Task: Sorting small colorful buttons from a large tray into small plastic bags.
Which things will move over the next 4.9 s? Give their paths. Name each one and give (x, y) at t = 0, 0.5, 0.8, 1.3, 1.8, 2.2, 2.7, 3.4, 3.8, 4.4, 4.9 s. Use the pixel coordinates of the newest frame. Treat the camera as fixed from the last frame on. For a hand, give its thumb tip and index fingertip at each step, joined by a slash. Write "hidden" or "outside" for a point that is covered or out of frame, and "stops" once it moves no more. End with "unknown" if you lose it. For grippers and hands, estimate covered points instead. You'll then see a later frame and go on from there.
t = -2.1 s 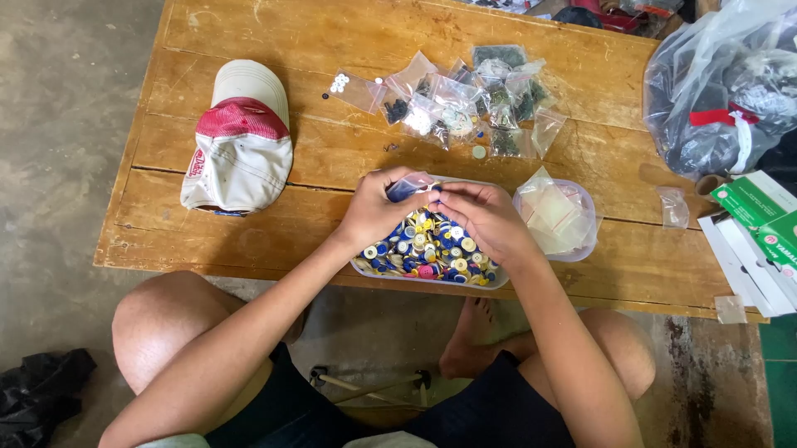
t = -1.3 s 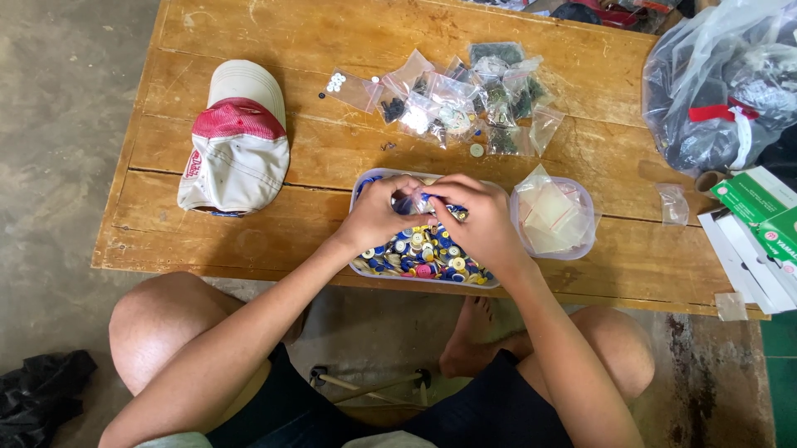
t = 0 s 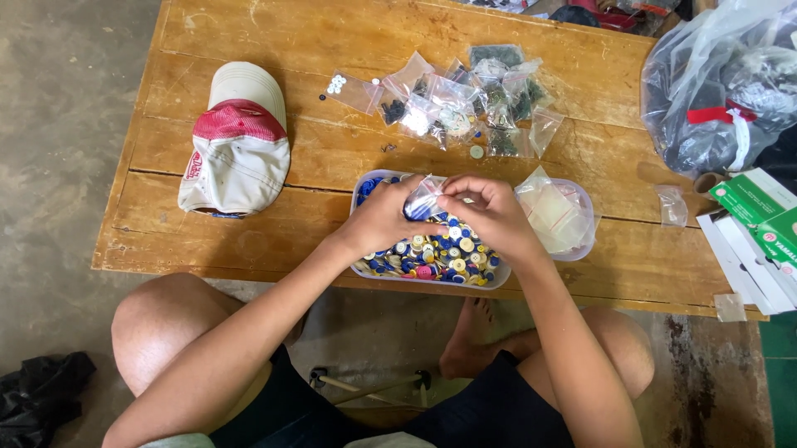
small clear zip bag of blue buttons: (423, 199) (403, 208) (409, 218) (403, 199) (404, 206) (417, 219) (415, 220) (422, 164) (435, 171) (423, 179) (435, 185)
left hand: (446, 227)/(433, 193) (399, 221)/(396, 201) (400, 232)/(403, 209) (413, 207)/(410, 190) (402, 223)/(404, 205) (415, 236)/(421, 223) (424, 236)/(416, 219) (425, 201)/(427, 176) (441, 191)/(437, 175) (428, 200)/(427, 165) (444, 201)/(443, 186)
right hand: (441, 202)/(440, 200) (460, 221)/(460, 211) (451, 224)/(448, 222) (429, 219)/(423, 208) (437, 232)/(429, 223) (468, 234)/(466, 229) (442, 229)/(439, 232) (449, 247)/(446, 251) (447, 255)/(454, 242) (458, 244)/(459, 236) (463, 221)/(458, 220)

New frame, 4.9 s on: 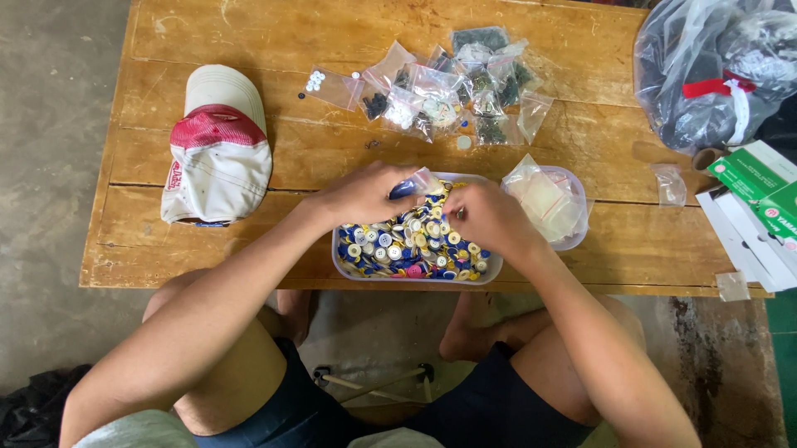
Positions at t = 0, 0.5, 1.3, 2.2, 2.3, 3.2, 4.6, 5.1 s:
small clear zip bag of blue buttons: (415, 185) (424, 188) (413, 147) (385, 171) (378, 173) (397, 192) (390, 200) (394, 226)
left hand: (424, 202)/(424, 185) (430, 165)/(435, 168) (406, 136)/(420, 142) (403, 177)/(395, 177) (394, 184)/(388, 182) (392, 207)/(395, 197) (392, 210)/(389, 198) (398, 242)/(403, 235)
right hand: (450, 218)/(446, 216) (450, 179)/(451, 170) (437, 206)/(436, 204) (420, 203)/(415, 193) (418, 202)/(407, 192) (412, 211)/(409, 202) (408, 221)/(405, 215) (423, 247)/(420, 245)

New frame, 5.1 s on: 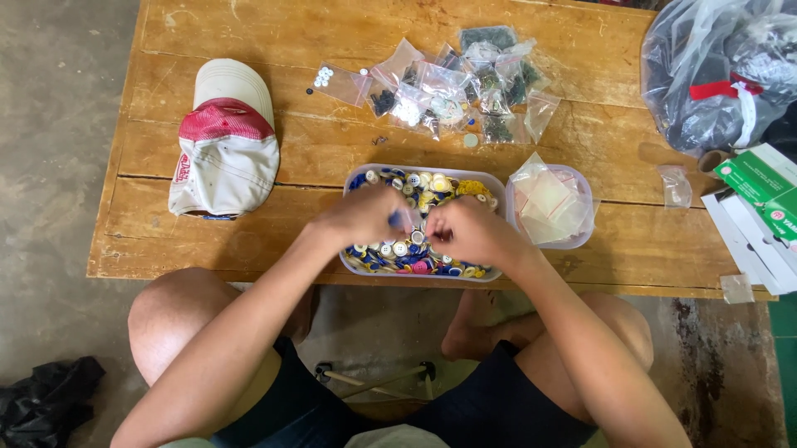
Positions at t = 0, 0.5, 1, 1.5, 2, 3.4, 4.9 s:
small clear zip bag of blue buttons: (402, 220) (414, 241) (419, 238) (409, 190) (411, 190) (412, 200) (422, 196)
blue button: hidden hidden hidden (426, 200) (426, 196) (441, 188) (442, 187)
left hand: (406, 236)/(411, 230) (411, 258)/(417, 239) (421, 252)/(425, 244) (427, 203)/(431, 187) (422, 195)/(433, 186) (415, 215)/(415, 193) (434, 216)/(419, 192)
right hand: (430, 242)/(427, 240) (444, 241)/(445, 237) (438, 239)/(441, 236) (433, 213)/(431, 204) (434, 193)/(428, 186) (452, 198)/(450, 172) (437, 185)/(427, 169)

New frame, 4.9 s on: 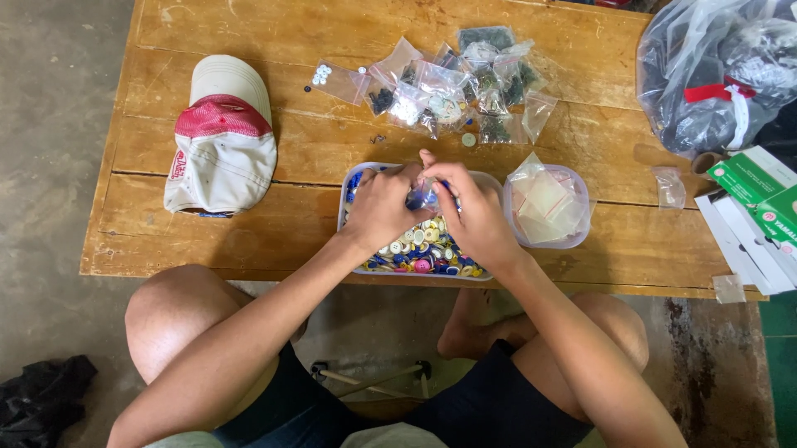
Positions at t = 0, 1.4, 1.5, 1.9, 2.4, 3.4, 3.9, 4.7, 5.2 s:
small clear zip bag of blue buttons: (421, 194) (396, 163) (397, 162) (388, 144) (392, 150) (400, 153) (407, 172) (414, 181) (403, 164)
left hand: (433, 215)/(418, 190) (414, 150)/(403, 148) (409, 150)/(396, 145) (400, 137)/(393, 131) (415, 150)/(396, 140) (416, 155)/(400, 145) (423, 183)/(418, 161) (429, 190)/(429, 161) (419, 170)/(398, 141)
right hand: (436, 183)/(427, 167) (439, 220)/(423, 205) (441, 214)/(422, 201) (404, 262)/(394, 260) (405, 255)/(402, 258) (420, 251)/(417, 248) (444, 191)/(442, 187) (459, 178)/(454, 162) (435, 259)/(423, 251)

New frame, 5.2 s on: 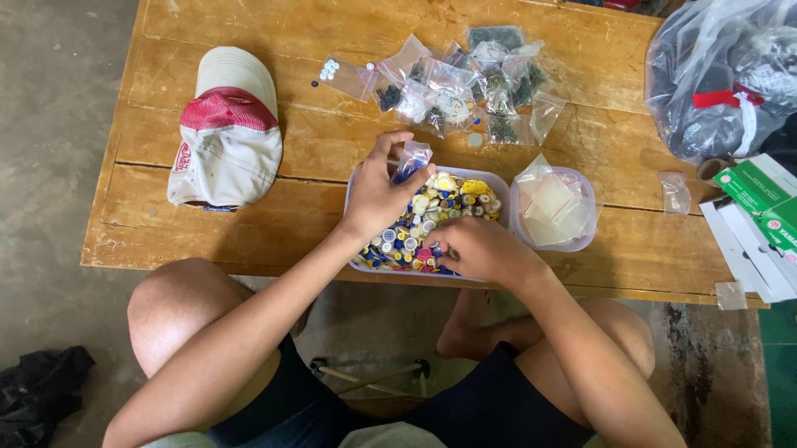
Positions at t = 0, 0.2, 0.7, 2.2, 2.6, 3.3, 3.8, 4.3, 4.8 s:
small clear zip bag of blue buttons: (412, 162) (413, 162) (416, 168) (427, 186) (411, 150) (415, 162) (419, 187) (422, 181) (423, 180)
left hand: (428, 168)/(407, 139) (430, 168)/(409, 138) (433, 174)/(416, 144) (443, 198)/(449, 163) (426, 154)/(415, 150) (423, 156)/(425, 159) (441, 201)/(435, 181) (437, 202)/(436, 176) (433, 197)/(432, 171)
right hand: (441, 259)/(429, 250) (438, 255)/(427, 247) (437, 257)/(432, 250) (456, 180)/(447, 171) (457, 229)/(452, 221) (435, 239)/(443, 237) (434, 211)/(429, 210) (438, 206)/(433, 193) (434, 205)/(431, 192)

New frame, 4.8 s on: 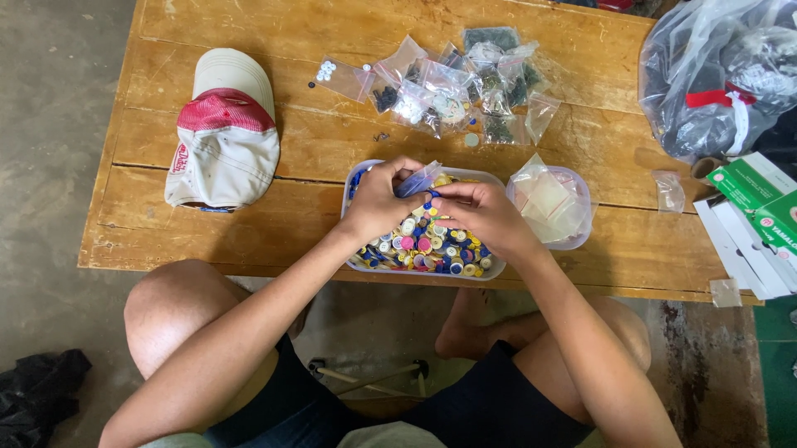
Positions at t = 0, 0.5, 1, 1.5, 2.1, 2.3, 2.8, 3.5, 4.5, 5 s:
small clear zip bag of blue buttons: (418, 180) (418, 179) (419, 181) (420, 190) (419, 193) (419, 193) (405, 161) (409, 165) (419, 192) (421, 195)
blue button: (435, 193) (436, 194) (453, 179) (449, 181) (441, 191) hidden hidden hidden hidden hidden
left hand: (429, 197)/(427, 172) (430, 196)/(429, 171) (439, 191)/(433, 172) (436, 202)/(432, 179) (432, 209)/(432, 182) (433, 208)/(432, 181) (423, 164)/(413, 154) (432, 175)/(409, 156) (426, 211)/(425, 179) (428, 211)/(427, 177)
right hand: (429, 205)/(426, 192) (435, 202)/(432, 188) (450, 186)/(447, 174) (448, 188)/(444, 178) (440, 195)/(440, 179) (443, 193)/(434, 189) (460, 212)/(447, 212) (446, 207)/(444, 204) (451, 192)/(437, 178) (456, 192)/(435, 166)

